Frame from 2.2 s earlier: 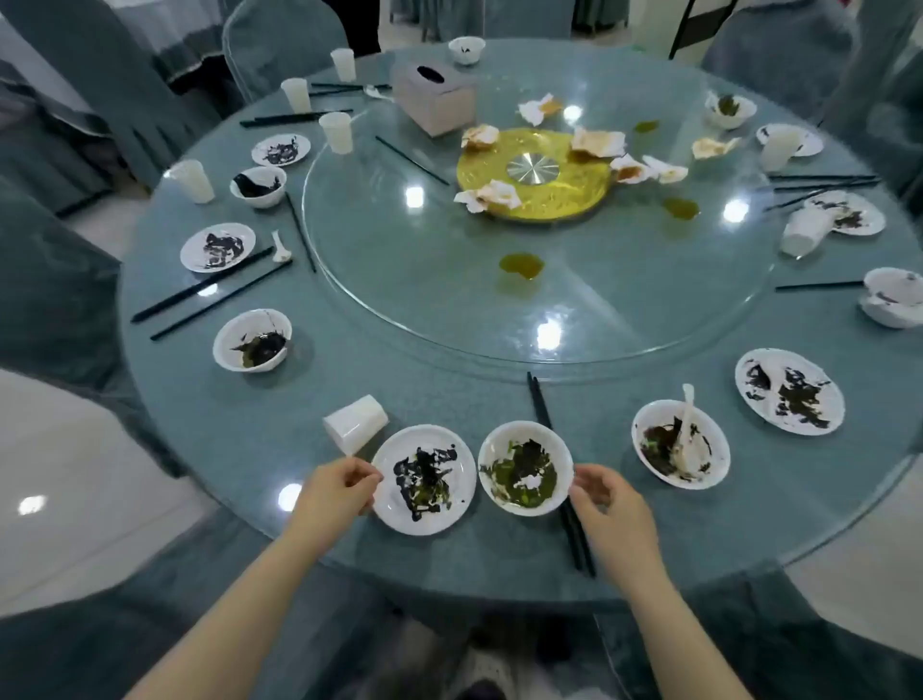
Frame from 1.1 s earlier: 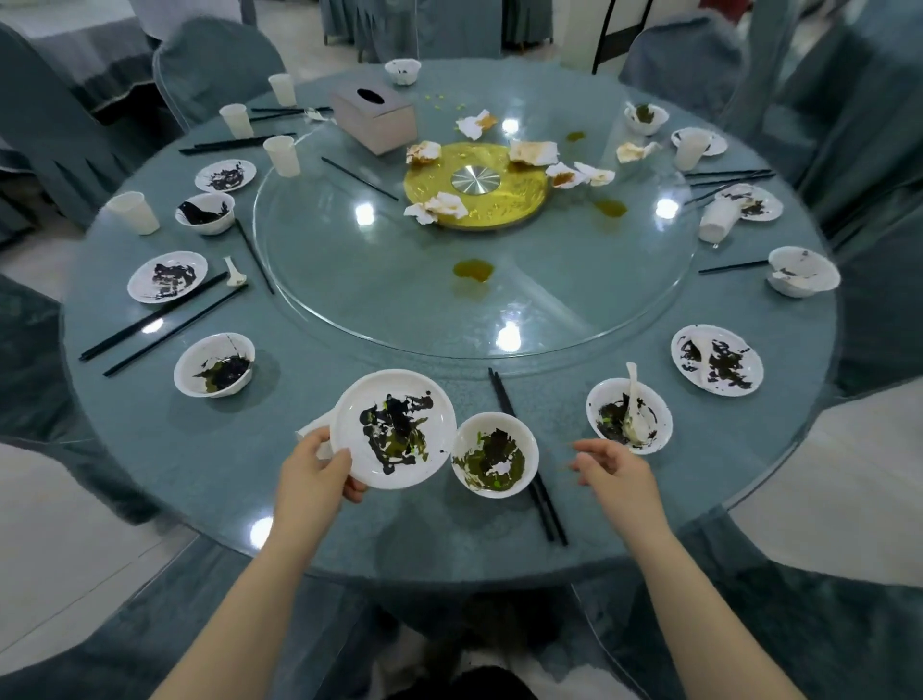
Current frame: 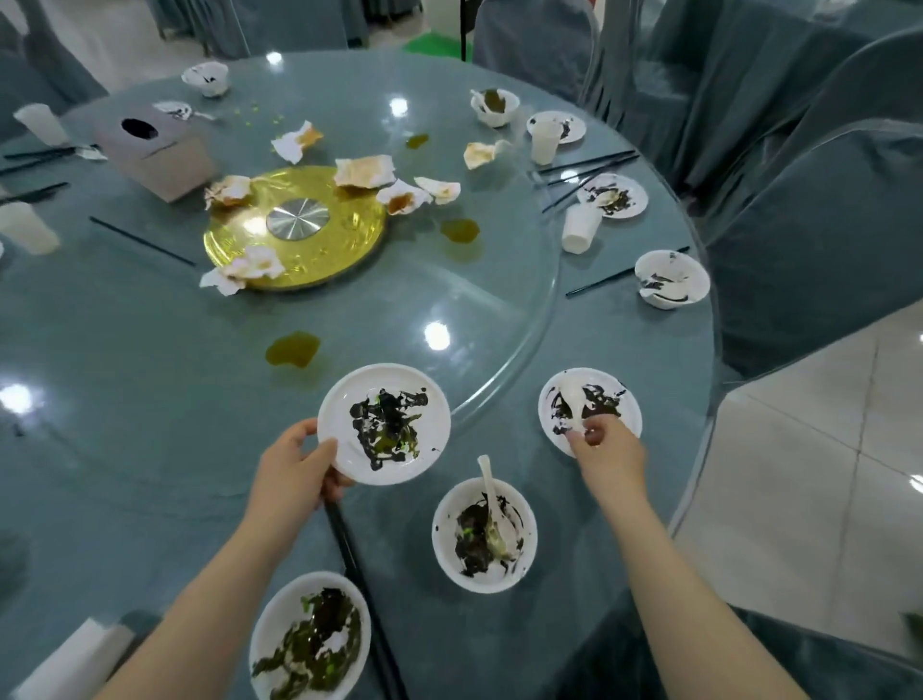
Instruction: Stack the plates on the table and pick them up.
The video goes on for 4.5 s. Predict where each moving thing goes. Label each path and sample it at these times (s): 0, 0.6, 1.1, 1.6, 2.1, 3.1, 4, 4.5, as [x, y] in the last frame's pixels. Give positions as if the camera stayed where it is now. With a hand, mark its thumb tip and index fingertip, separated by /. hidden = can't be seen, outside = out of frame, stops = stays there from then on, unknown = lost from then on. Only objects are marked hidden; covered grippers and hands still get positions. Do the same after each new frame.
white plate with dark and green sauce: [384, 423] [371, 400] [335, 411] [343, 411] [334, 444] outside hidden hidden
white plate with brown sauce splotches: [590, 411] [590, 411] [590, 411] [586, 410] [586, 414] [98, 668] outside hidden
white soup spoon with a sauce spot: [574, 401] [510, 366] [445, 353] [450, 367] [450, 367] [450, 367] hidden hidden
left hand: [328, 445]/[335, 423] [320, 418]/[326, 402] [283, 435]/[289, 418] [284, 432]/[292, 415] [270, 469]/[279, 449] outside unknown
right hand: [571, 431]/[581, 426] [522, 382]/[516, 386] [450, 365]/[457, 365] [590, 432]/[592, 440] [608, 454]/[618, 443] outside/[134, 648] outside unknown

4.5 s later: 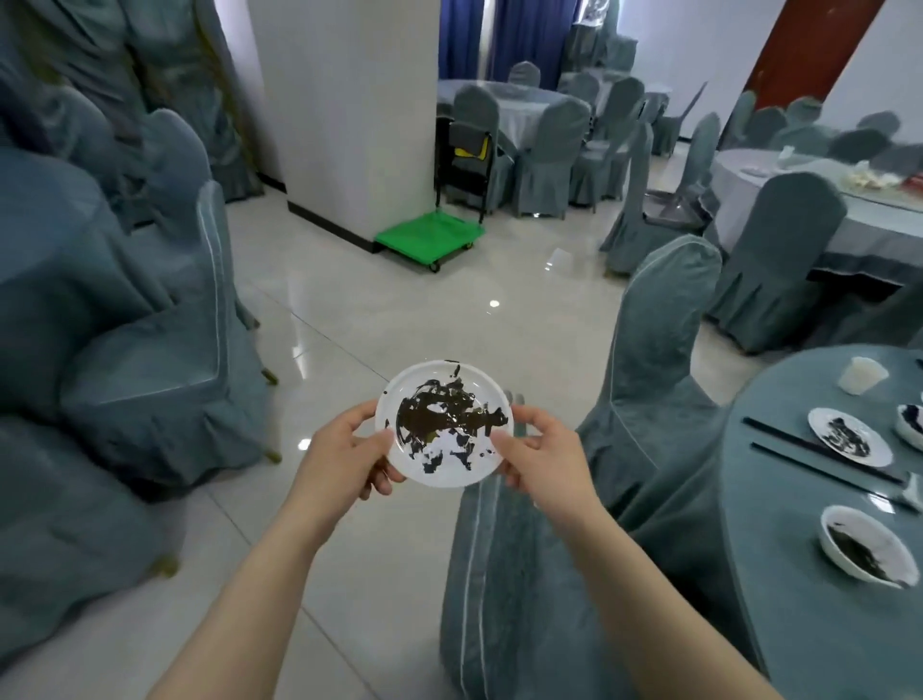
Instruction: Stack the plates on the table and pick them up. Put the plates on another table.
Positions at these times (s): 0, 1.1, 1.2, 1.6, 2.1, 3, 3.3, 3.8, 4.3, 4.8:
white plate with brown sauce splotches: [444, 423] [419, 247] [447, 237] [562, 239] [664, 262] [784, 310] [778, 305] [757, 260] [680, 205] [652, 183]
white plate with dark and green streaks: [849, 436] [849, 436] [849, 436] [849, 436] [849, 436] [844, 438] [831, 425] [805, 299] [732, 230] [692, 197]
left hand: [385, 435]/[397, 405] [386, 242]/[394, 230] [417, 233]/[426, 221] [535, 227]/[546, 219] [639, 240]/[654, 235] [767, 286]/[782, 284] [761, 281]/[776, 278] [738, 238]/[752, 231] [659, 189]/[669, 185] [636, 171]/[645, 167]
right hand: [494, 435]/[499, 413] [457, 249]/[451, 247] [492, 246]/[486, 242] [602, 277]/[596, 273] [684, 336]/[682, 334] [841, 453]/[841, 469] [837, 444]/[842, 452] [815, 313]/[827, 304] [736, 236]/[745, 228] [704, 199]/[706, 190]

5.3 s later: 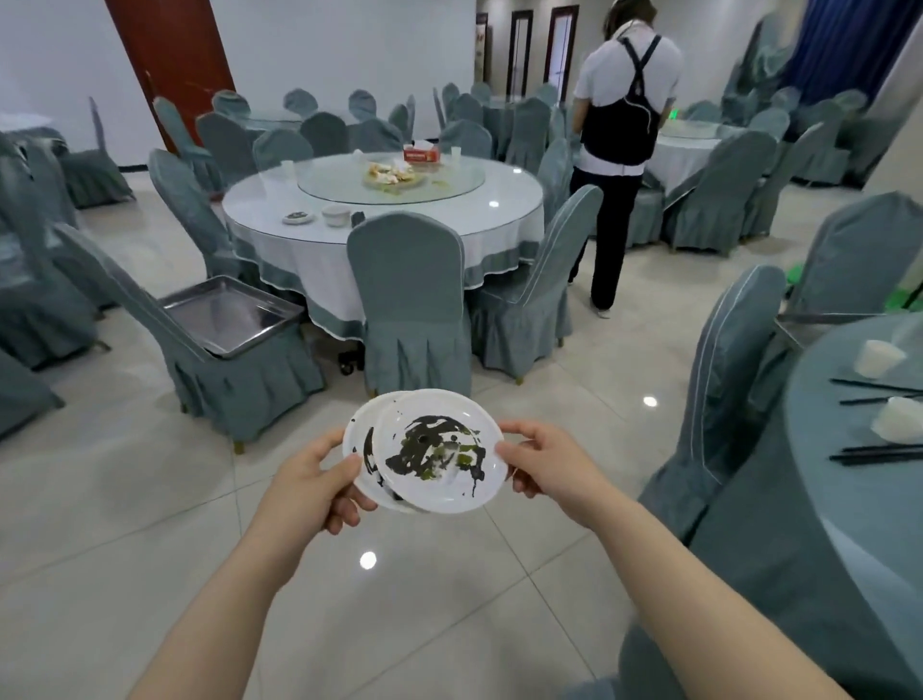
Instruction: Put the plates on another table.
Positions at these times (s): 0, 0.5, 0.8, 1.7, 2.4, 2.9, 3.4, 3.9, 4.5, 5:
white plate with dark and green streaks: [440, 450] [497, 367] [547, 343] [769, 281] [913, 336] [921, 372] [899, 367] [788, 278] hidden hidden
white plate with dark sauce squiggles: outside outside outside outside outside outside outside [821, 315] [720, 249] [737, 227]
left hand: [355, 459]/[366, 432] [449, 348]/[466, 337] [520, 323]/[534, 315] [735, 264]/[746, 264] [881, 321]/[893, 322] [888, 351]/[899, 352] [865, 347]/[877, 349] [776, 279]/[790, 275] [693, 235]/[704, 232] [718, 214]/[726, 208]
right hand: [497, 447]/[485, 432] [527, 376]/[530, 347] [580, 358]/[592, 333] [857, 384]/[845, 391] outside outside outside [839, 329]/[848, 331] [745, 254]/[738, 244] [758, 228]/[764, 225]

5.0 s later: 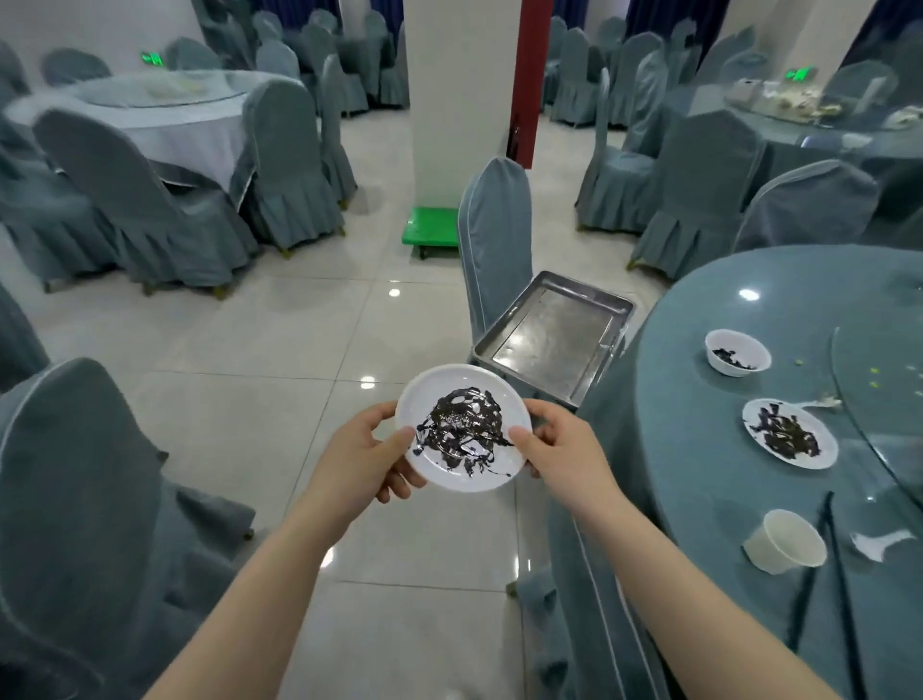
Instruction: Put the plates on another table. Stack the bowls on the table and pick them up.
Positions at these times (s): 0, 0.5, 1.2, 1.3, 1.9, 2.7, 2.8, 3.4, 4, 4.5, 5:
white plate with dark sauce squiggles: [463, 427] [520, 333] [609, 263] [614, 259] [650, 236] [618, 242] [595, 237] [470, 175] [381, 127] hidden hidden
white plate with thick olive-brown sauce: [789, 433] [789, 433] [789, 433] [789, 433] [783, 430] [738, 388] [716, 356] [525, 179] [408, 129] [408, 112] [466, 109]
left hand: [408, 428]/[416, 408] [477, 327]/[488, 314] [577, 244]/[591, 241] [584, 239]/[598, 236] [621, 218]/[633, 215] [591, 225]/[602, 224] [568, 220]/[578, 218] [446, 167]/[452, 159] [375, 123]/[380, 114] [385, 108]/[391, 101] [453, 102]/[455, 95]
right hand: [510, 425]/[508, 401] [611, 363]/[599, 362] [702, 397]/[692, 394] [707, 405]/[697, 403] [773, 439]/[757, 446] [723, 405]/[742, 411] [703, 370]/[722, 374] [536, 180]/[540, 174] [427, 120]/[428, 119] [421, 111]/[417, 93] [475, 112]/[476, 96]

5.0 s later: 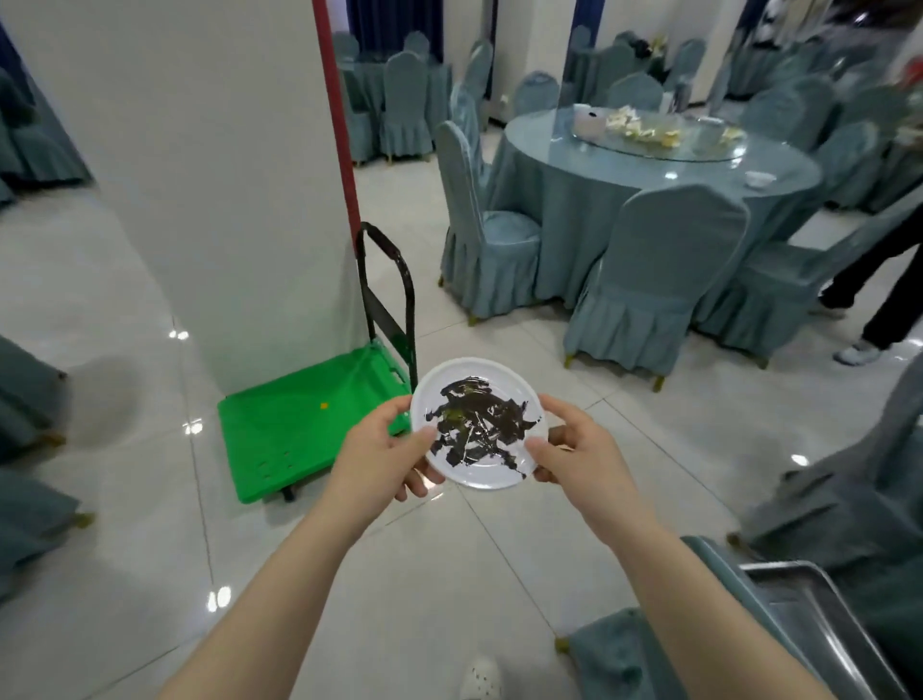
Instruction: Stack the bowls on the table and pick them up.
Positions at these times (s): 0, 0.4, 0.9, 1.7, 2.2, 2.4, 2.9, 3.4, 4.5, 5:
white plate with thick olive-brown sauce: [479, 423] [537, 300] [629, 255] [864, 208] outside outside outside outside outside hidden
left hand: [434, 427]/[433, 406] [504, 295]/[501, 279] [600, 243]/[607, 233] [832, 193]/[845, 189] outside outside outside outside outside outside
right hand: [528, 441]/[529, 403] [608, 312]/[605, 298] [748, 299]/[744, 291] outside outside outside outside outside outside outside

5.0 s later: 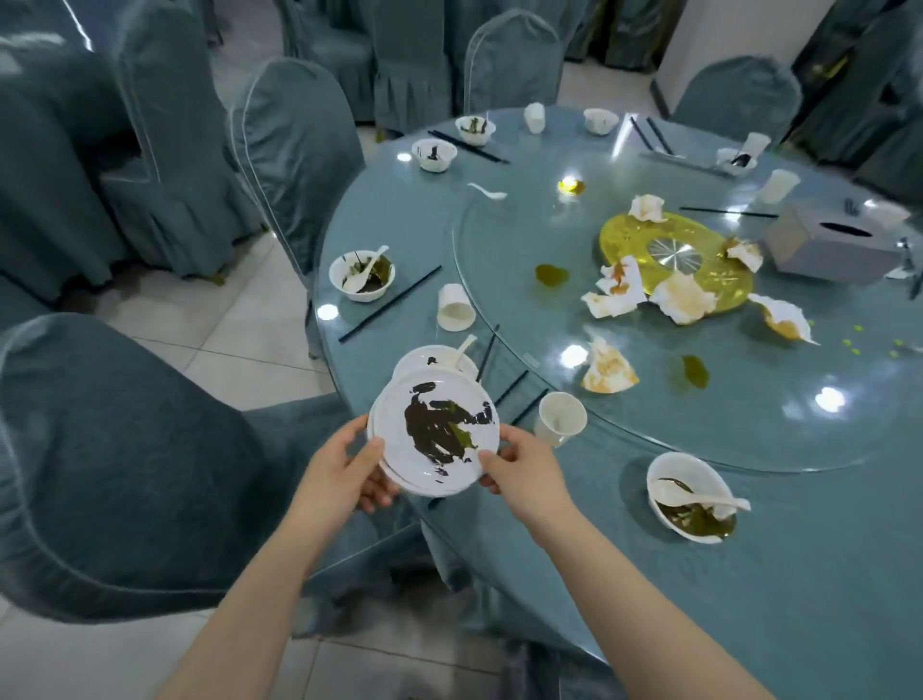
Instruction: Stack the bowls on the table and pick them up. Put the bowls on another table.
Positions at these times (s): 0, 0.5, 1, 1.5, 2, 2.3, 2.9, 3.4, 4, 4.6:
white plate with a broad dark smear: [436, 432] [362, 394] [338, 365] [331, 347] [374, 335] [375, 326] [433, 322] hidden hidden hidden
white plate with a speckled brown patch: [434, 369] [434, 369] [433, 378] [423, 344] [429, 319] [430, 319] [495, 336] [645, 371] [773, 441] [797, 417]
left hand: [380, 437]/[379, 411] [321, 403]/[315, 382] [297, 374]/[287, 359] [288, 353]/[282, 337] [333, 326]/[335, 312] [349, 314]/[355, 301] [426, 314]/[433, 297] [603, 342]/[613, 336] [699, 391]/[711, 385] [664, 386]/[678, 385]
right hand: [484, 453]/[470, 439] [447, 400]/[446, 392] [430, 413]/[428, 403] [440, 363]/[435, 360] [449, 359]/[436, 350] [467, 366]/[428, 358] [521, 356]/[555, 323] [677, 393]/[691, 359] [793, 468]/[804, 469] [804, 467]/[812, 468]

